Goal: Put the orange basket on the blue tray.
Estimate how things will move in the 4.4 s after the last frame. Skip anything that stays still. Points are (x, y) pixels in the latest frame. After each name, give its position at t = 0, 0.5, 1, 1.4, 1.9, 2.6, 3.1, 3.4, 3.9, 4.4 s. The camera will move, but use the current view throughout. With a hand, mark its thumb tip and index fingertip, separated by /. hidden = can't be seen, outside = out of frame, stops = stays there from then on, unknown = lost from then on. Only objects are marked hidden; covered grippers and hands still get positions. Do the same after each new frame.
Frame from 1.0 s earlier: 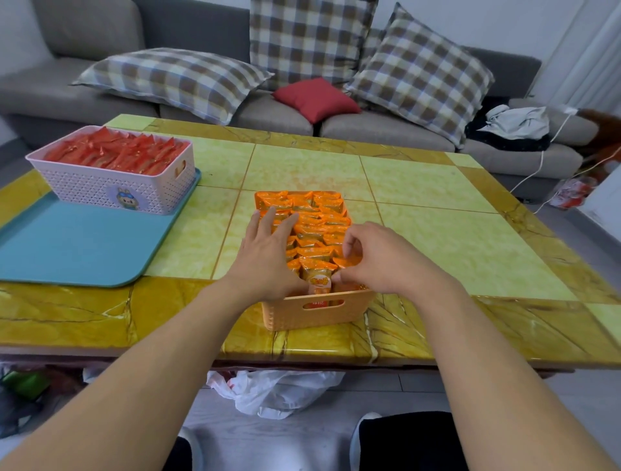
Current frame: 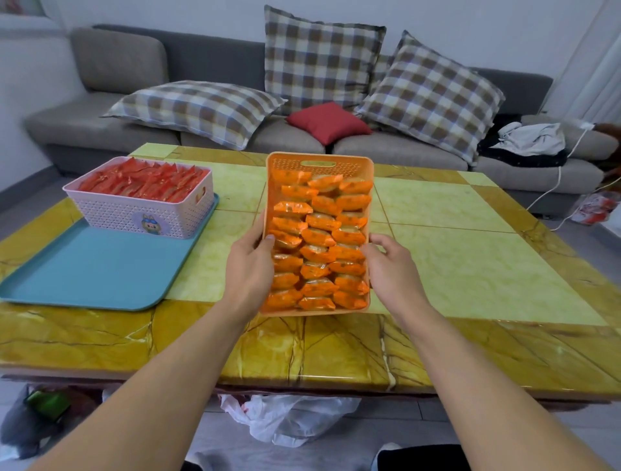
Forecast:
orange plastic basket: (316, 235) (317, 237) (312, 236) (304, 237) (294, 241) (165, 289) (95, 263) (86, 247) (96, 244) (90, 245)
left hand: (270, 232)/(275, 206) (271, 252)/(279, 207) (270, 253)/(275, 205) (273, 250)/(263, 205) (266, 259)/(253, 214) (66, 242)/(54, 251) (42, 249)/outside (86, 249)/(27, 242) (90, 248)/(49, 238) (95, 241)/(51, 241)
right hand: (363, 239)/(358, 233) (353, 209)/(372, 173) (298, 211)/(305, 182) (353, 242)/(359, 251) (363, 262)/(350, 262) (249, 258)/(237, 257) (174, 226)/(159, 228) (173, 211)/(173, 192) (181, 202)/(182, 197) (177, 201)/(186, 196)

